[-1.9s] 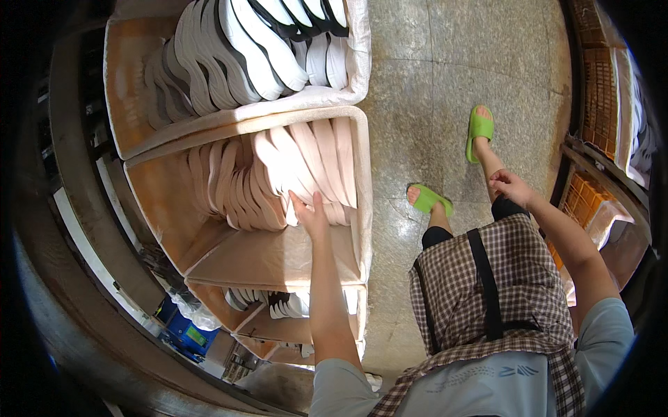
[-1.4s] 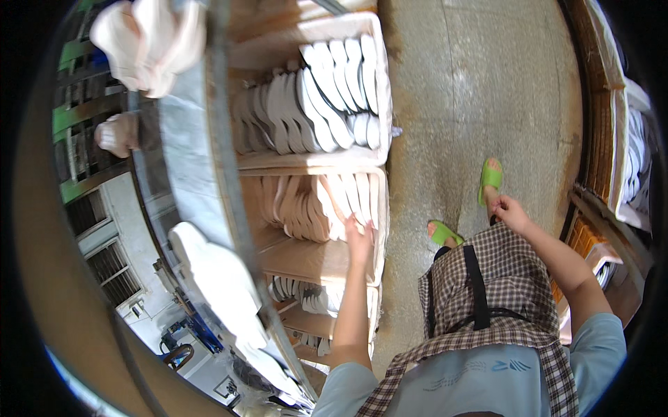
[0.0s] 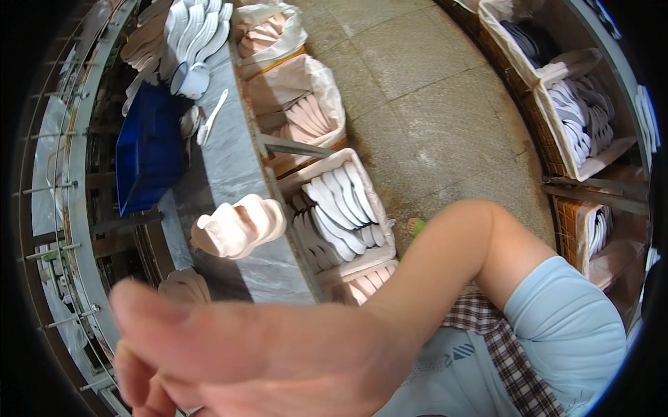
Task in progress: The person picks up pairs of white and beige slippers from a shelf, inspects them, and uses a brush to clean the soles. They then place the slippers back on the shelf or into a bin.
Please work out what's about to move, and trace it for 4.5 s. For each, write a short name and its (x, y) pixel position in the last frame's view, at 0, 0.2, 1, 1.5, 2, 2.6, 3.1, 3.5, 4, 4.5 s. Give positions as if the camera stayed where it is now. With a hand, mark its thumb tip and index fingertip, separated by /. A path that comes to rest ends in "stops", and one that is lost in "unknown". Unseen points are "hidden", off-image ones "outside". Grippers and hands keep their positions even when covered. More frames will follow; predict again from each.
stack of three pale pink soles: (185, 287) (214, 314) (448, 282) (502, 236) (492, 232) (505, 218) (501, 210) (508, 247) (508, 245) (520, 248)
left hand: (193, 303)/(197, 297) (212, 332)/(213, 323) (474, 350)/(444, 315) (482, 240)/(472, 216) (479, 224)/(486, 213) (488, 237)/(473, 210) (478, 237)/(463, 208) (481, 240)/(470, 215) (474, 242)/(469, 218) (472, 266)/(495, 228)

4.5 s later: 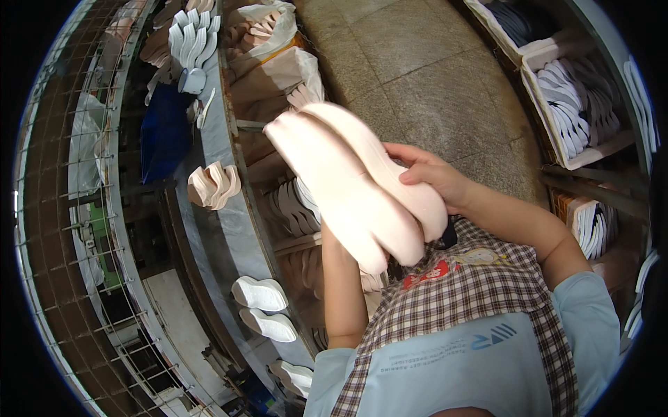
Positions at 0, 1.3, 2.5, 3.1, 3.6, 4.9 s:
stack of three pale pink soles: (355, 186) (329, 171) (345, 81) (370, 65) (431, 82) (408, 287)
pair of pale pink soles: (210, 187) (210, 187) (219, 183) (202, 177) (225, 204) (404, 303)
left hand: (309, 194)/(334, 168) (319, 197)/(289, 175) (191, 191)/(199, 185) (162, 191)/(165, 185) (162, 178)/(182, 161) (388, 293)/(377, 275)
right hand: (406, 170)/(375, 144) (375, 119)/(342, 136) (417, 67)/(373, 58) (424, 54)/(382, 39) (437, 52)/(383, 57) (415, 284)/(411, 258)

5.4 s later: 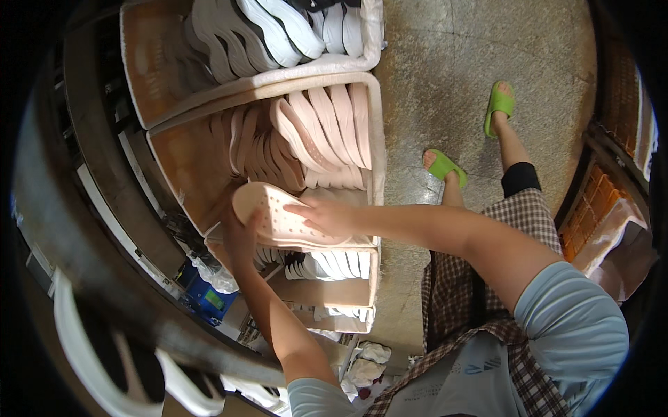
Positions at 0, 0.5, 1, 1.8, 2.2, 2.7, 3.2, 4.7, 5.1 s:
stack of three pale pink soles: (303, 217) (325, 178) (320, 181) (312, 184) hidden hidden hidden hidden hidden
pair of pale pink soles: (282, 217) (316, 192) (309, 195) (306, 208) hidden hidden hidden hidden hidden
left hand: (258, 210)/(239, 193) (299, 151)/(279, 141) (293, 177)/(265, 176) (459, 115)/(453, 82) outside unknown
right hand: (305, 230)/(287, 206) (347, 218)/(346, 215) (384, 257)/(384, 252) (504, 113)/(499, 102) (491, 10)/(485, 6) outside unknown

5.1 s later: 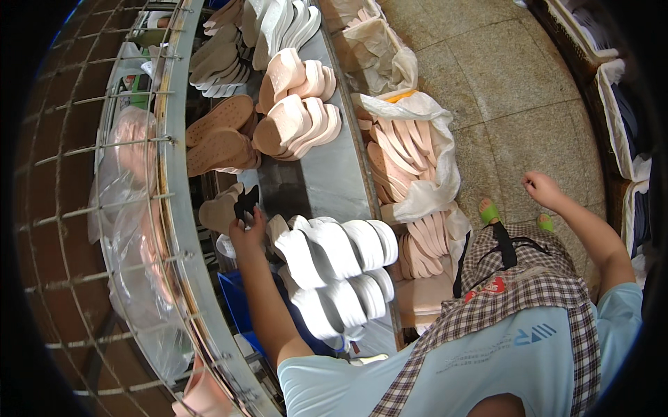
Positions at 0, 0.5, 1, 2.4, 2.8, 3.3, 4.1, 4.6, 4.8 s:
stack of three white soles with black tread: (230, 208) (241, 207) (465, 197) (480, 367) (467, 378) (460, 389) (456, 399) stops
left hand: (238, 216)/(247, 212) (239, 231)/(257, 215) (467, 282)/(451, 242) (479, 359)/(488, 349) (460, 370)/(471, 357) (455, 375)/(466, 360) (438, 386)/(449, 368) (431, 389)/(442, 370) (430, 388)/(441, 368)
right hand: (528, 186)/(527, 184) (467, 168)/(461, 161) (497, 149)/(442, 169) (497, 357)/(483, 360) (479, 384)/(494, 346) (478, 402)/(494, 360) (476, 414)/(489, 376) (477, 410)/(489, 377) (477, 410)/(488, 381)

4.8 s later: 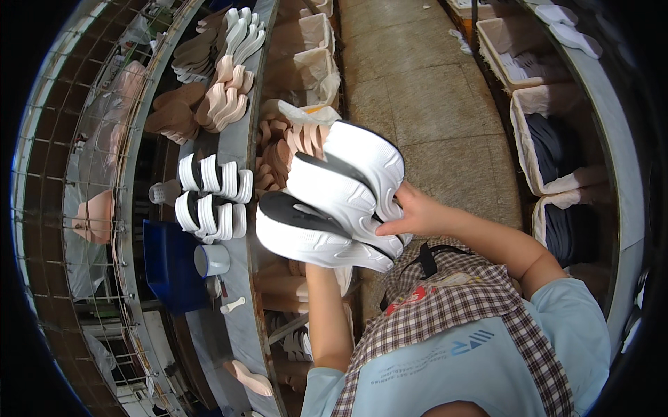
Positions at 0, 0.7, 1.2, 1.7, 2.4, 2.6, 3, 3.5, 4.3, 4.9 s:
stack of three white soles with black tread: (334, 198) (350, 216) (351, 203) (346, 204) (352, 200) (352, 199) (349, 203) (344, 200) (346, 201) (353, 192)
left hand: (307, 204)/(321, 190) (314, 215)/(328, 200) (317, 210)/(332, 195) (318, 212)/(332, 197) (303, 221)/(328, 196) (316, 205)/(330, 192) (304, 213)/(310, 205) (301, 216)/(304, 208) (323, 186)/(330, 181) (285, 174)/(247, 168)
right hand: (380, 234)/(377, 179) (395, 198)/(378, 190) (402, 215)/(390, 197) (405, 223)/(393, 202) (425, 153)/(388, 152) (400, 183)/(371, 162) (419, 172)/(386, 175) (429, 174)/(392, 175) (376, 179)/(353, 172) (380, 187)/(366, 176)

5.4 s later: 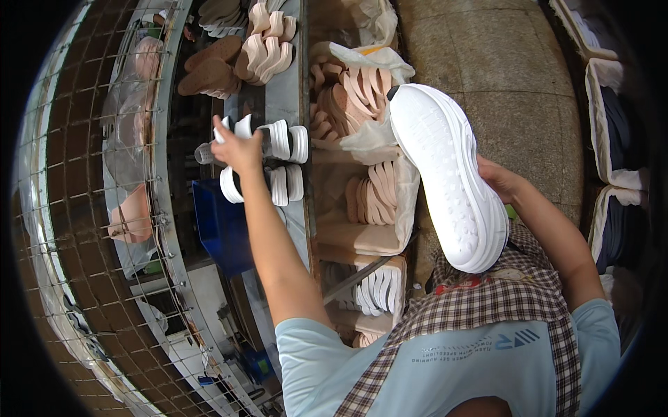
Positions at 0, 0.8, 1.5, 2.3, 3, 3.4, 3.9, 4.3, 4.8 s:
stack of three white soles with black tread: (451, 177) (452, 240) (427, 367) (353, 342) (333, 319) (342, 334) hidden hidden hidden
pair of white soles with black tread: (236, 131) (406, 297) (439, 366) (353, 347) (326, 322) (335, 335) hidden hidden hidden
left hand: (257, 130)/(213, 114) (460, 337)/(444, 324) (414, 363)/(422, 337) (355, 367)/(343, 368) (344, 334)/(333, 330) (418, 357)/(417, 347) (368, 357)/(352, 348) (209, 250)/(204, 245) (214, 198)/(210, 196)
right hand: (475, 169)/(453, 151) (443, 212)/(430, 214) (460, 332)/(460, 332) (474, 318)/(479, 317) (456, 321)/(459, 318) (490, 311)/(493, 309) (540, 287)/(544, 285) (518, 265)/(522, 263) (464, 223)/(468, 220)

